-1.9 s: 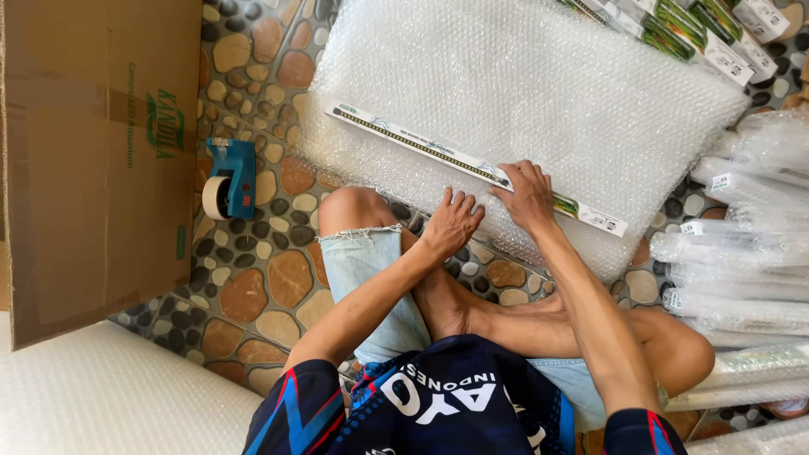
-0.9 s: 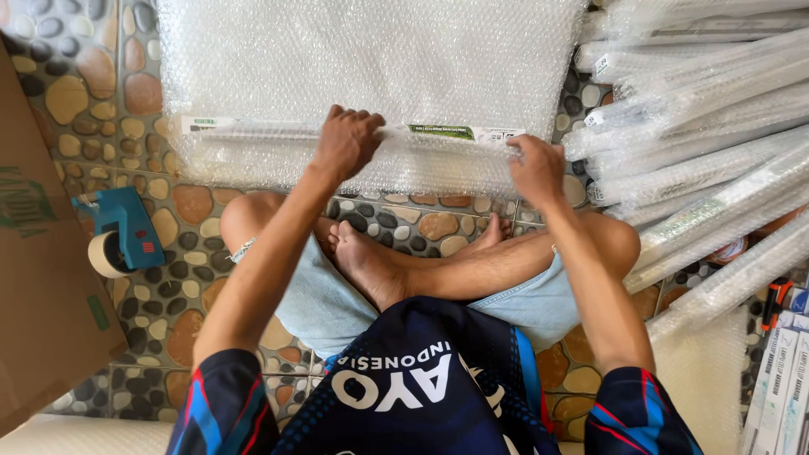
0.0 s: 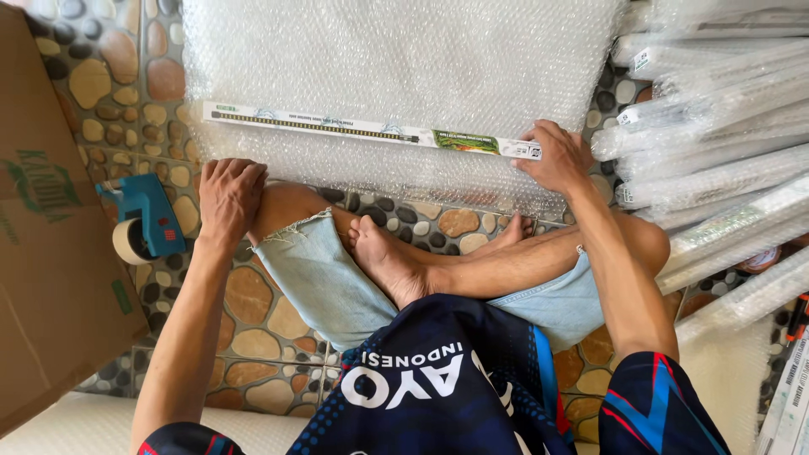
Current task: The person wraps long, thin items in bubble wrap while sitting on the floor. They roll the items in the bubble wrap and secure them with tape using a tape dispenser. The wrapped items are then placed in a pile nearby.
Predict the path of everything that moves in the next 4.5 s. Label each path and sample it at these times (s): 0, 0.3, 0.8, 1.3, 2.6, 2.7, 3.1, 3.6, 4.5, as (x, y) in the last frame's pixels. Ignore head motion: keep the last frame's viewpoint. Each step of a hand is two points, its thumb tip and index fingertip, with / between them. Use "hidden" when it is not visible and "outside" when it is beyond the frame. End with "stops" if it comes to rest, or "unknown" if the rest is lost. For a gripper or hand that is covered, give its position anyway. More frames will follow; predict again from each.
long white lamp box with green label: (373, 131) (371, 131) (392, 136) (387, 138) (399, 136) (392, 133) (375, 129) (364, 142) (376, 152)
clear bubble wrap sheet: (398, 76) (394, 71) (398, 52) (402, 56) (415, 35) (410, 41) (388, 40) (394, 41) (406, 42)
left hand: (265, 173)/(264, 170) (257, 158)/(256, 153) (252, 117)/(243, 105) (218, 124)/(212, 117) (189, 97)/(185, 110) (185, 100)/(180, 116) (367, 144)/(356, 109) (368, 160)/(356, 137) (379, 167)/(349, 139)
right hand: (513, 164)/(522, 141) (504, 165)/(526, 128) (571, 154)/(577, 150) (571, 140)/(570, 146) (576, 138)/(575, 144) (573, 134)/(572, 142) (577, 136)/(591, 135) (490, 168)/(503, 144) (510, 182)/(531, 161)

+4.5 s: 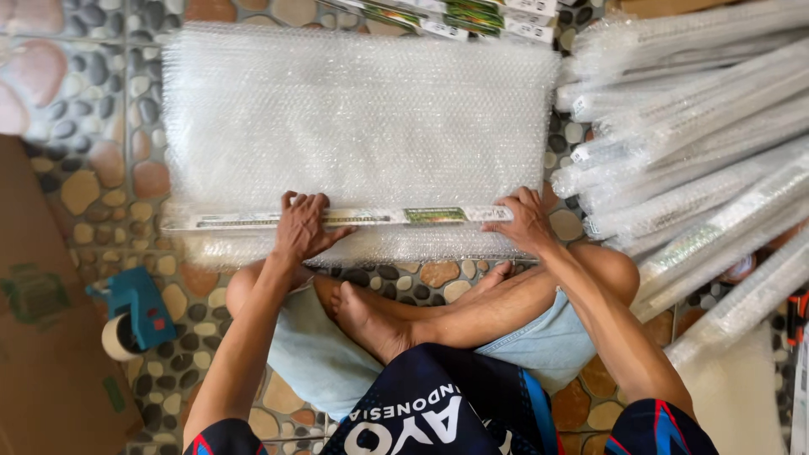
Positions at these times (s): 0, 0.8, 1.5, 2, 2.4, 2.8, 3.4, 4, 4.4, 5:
long white lamp box with green label: (351, 217) (361, 132) (290, 79) (278, 217) (83, 368) (122, 348) (312, 311) (345, 319) (378, 312) (399, 309)
clear bubble wrap sheet: (360, 126) (353, 92) (289, 77) (278, 217) (83, 368) (122, 348) (312, 311) (345, 319) (378, 312) (399, 309)
blue tape dispenser: (134, 311) (134, 311) (134, 311) (134, 311) (165, 308) (169, 287) (582, 231) (537, 189) (541, 199) (541, 199)
left hand: (356, 231)/(325, 209) (390, 141)/(361, 105) (356, 89)/(358, 77) (273, 293)/(265, 288) (137, 377)/(122, 378) (166, 362)/(167, 328) (339, 347)/(332, 344) (366, 342)/(353, 325) (402, 333)/(381, 308) (409, 324)/(385, 304)
right hand: (482, 228)/(499, 206) (397, 107)/(409, 91) (386, 123)/(407, 112) (405, 96)/(420, 82) (160, 292)/(133, 289) (206, 311)/(181, 273) (565, 256)/(599, 250) (517, 214)/(547, 207) (539, 207)/(545, 207) (530, 229)/(533, 229)

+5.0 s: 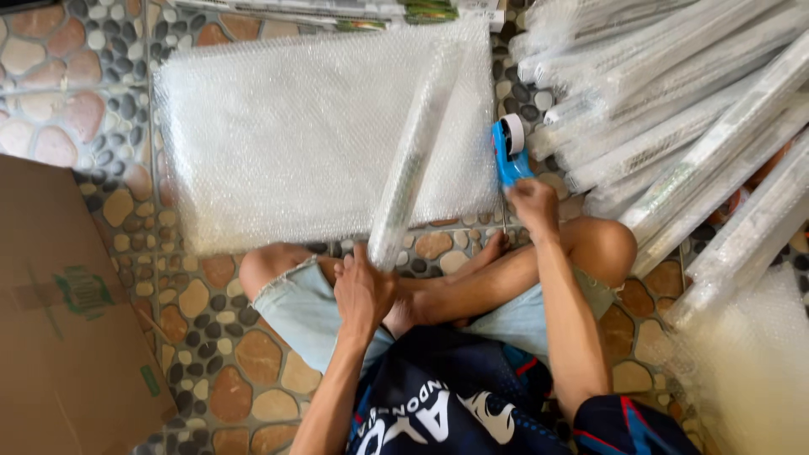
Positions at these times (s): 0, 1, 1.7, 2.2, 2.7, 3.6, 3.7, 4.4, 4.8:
long white lamp box with green label: (383, 259) (382, 241) (394, 227) (309, 147) (342, 135) (384, 139) (394, 130) (717, 72) (704, 19)
clear bubble wrap sheet: (383, 259) (382, 241) (394, 227) (309, 147) (342, 135) (384, 139) (394, 130) (717, 72) (704, 19)
left hand: (393, 271)/(370, 257) (398, 264)/(378, 247) (406, 259)/(383, 242) (344, 165)/(326, 153) (342, 100)/(294, 98) (403, 134)/(389, 118) (416, 133)/(398, 122) (358, 176)/(328, 153) (336, 184)/(307, 159)
right hand: (509, 183)/(513, 186) (528, 170)/(528, 171) (391, 237)/(417, 221) (523, 173)/(532, 169) (525, 204)/(536, 207) (412, 275)/(435, 244) (424, 274)/(435, 239) (632, 112)/(694, 93) (520, 168)/(548, 157)

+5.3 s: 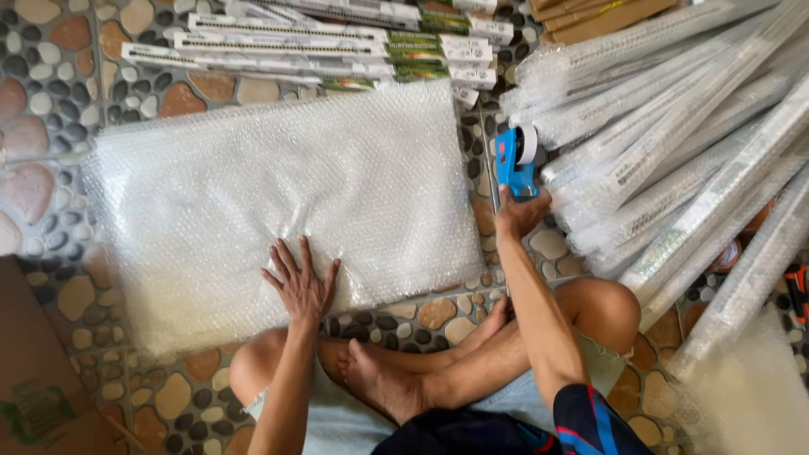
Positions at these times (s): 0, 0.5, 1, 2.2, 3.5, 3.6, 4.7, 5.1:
long white lamp box with green label: (341, 37) (329, 32) (299, 213) (311, 252) (294, 253) (295, 254) (304, 257) (303, 253)
clear bubble wrap sheet: (284, 212) (284, 212) (284, 212) (313, 225) (303, 183) (305, 184) (300, 194) (302, 195)
left hand: (339, 262)/(302, 238) (359, 270)/(327, 240) (363, 318)/(342, 270) (330, 290)/(333, 286) (292, 250)/(292, 245) (285, 257)/(283, 246) (131, 256)/(98, 260) (302, 263)/(271, 253)
right hand: (500, 189)/(539, 186) (427, 76)/(432, 39) (413, 227)/(421, 204) (416, 300)/(419, 277) (423, 248)/(417, 237) (426, 246)/(422, 233) (431, 249)/(443, 225) (428, 249)/(443, 222)

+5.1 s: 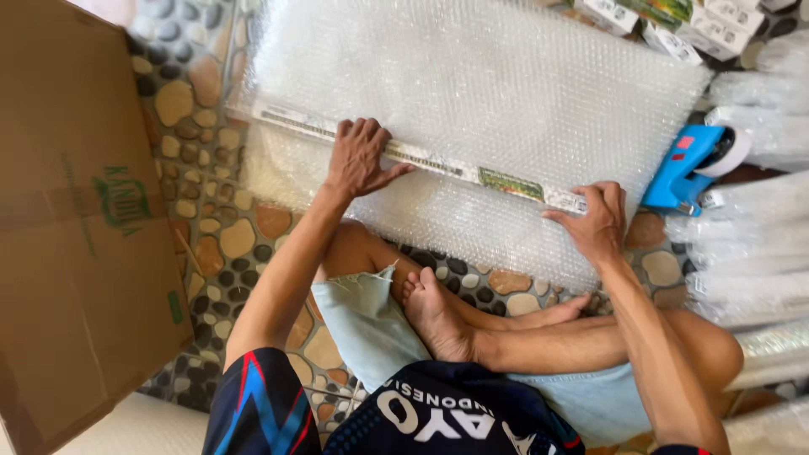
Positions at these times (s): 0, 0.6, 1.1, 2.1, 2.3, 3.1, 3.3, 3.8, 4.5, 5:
blue tape dispenser: (689, 168) (689, 168) (689, 168) (693, 172) (668, 195) (653, 226) stops
long white lamp box with green label: (417, 158) (423, 135) (479, 58) (446, 292) (461, 319) (472, 330) (482, 359) (488, 349) (484, 327) (500, 321)
clear bubble wrap sheet: (461, 95) (461, 62) (480, 26) (457, 295) (468, 324) (476, 336) (486, 366) (491, 353) (486, 331) (502, 324)
left hand: (412, 167)/(384, 142) (425, 120)/(394, 95) (506, 48)/(473, 4) (454, 314)/(449, 280) (479, 338)/(459, 303) (493, 337)/(475, 299) (509, 356)/(480, 315) (492, 362)/(499, 319) (497, 336)/(493, 307) (521, 325)/(503, 276)
right hand: (545, 214)/(577, 193) (500, 189)/(529, 154) (502, 94)/(546, 49) (654, 195)/(682, 203) (630, 222)/(659, 224) (631, 251)/(633, 254) (620, 255)/(620, 260) (569, 268)/(588, 266) (638, 250)/(639, 252) (548, 285)/(561, 288)

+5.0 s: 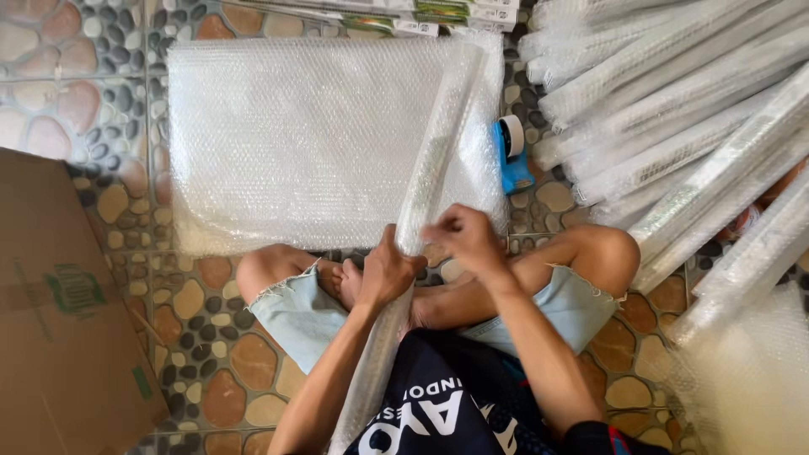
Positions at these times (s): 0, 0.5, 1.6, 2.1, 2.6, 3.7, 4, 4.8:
blue tape dispenser: (511, 154) (511, 154) (511, 154) (511, 154) (506, 153) (537, 133) stops
long white lamp box with green label: (402, 259) (368, 188) (401, 124) (712, 61) (691, 60) hidden hidden hidden
clear bubble wrap sheet: (402, 259) (368, 188) (401, 124) (712, 61) (691, 60) hidden hidden hidden
left hand: (424, 259)/(402, 229) (388, 187)/(373, 171) (420, 116)/(426, 111) (403, 161)/(369, 130) (334, 177)/(302, 150) (343, 184)/(314, 153) (342, 182)/(312, 148) (343, 182)/(312, 145)
right hand: (432, 217)/(447, 218) (518, 171)/(529, 166) (395, 278)/(406, 250) (628, 109)/(694, 101) (497, 178)/(530, 154) (571, 9)/outside (608, 0)/outside outside

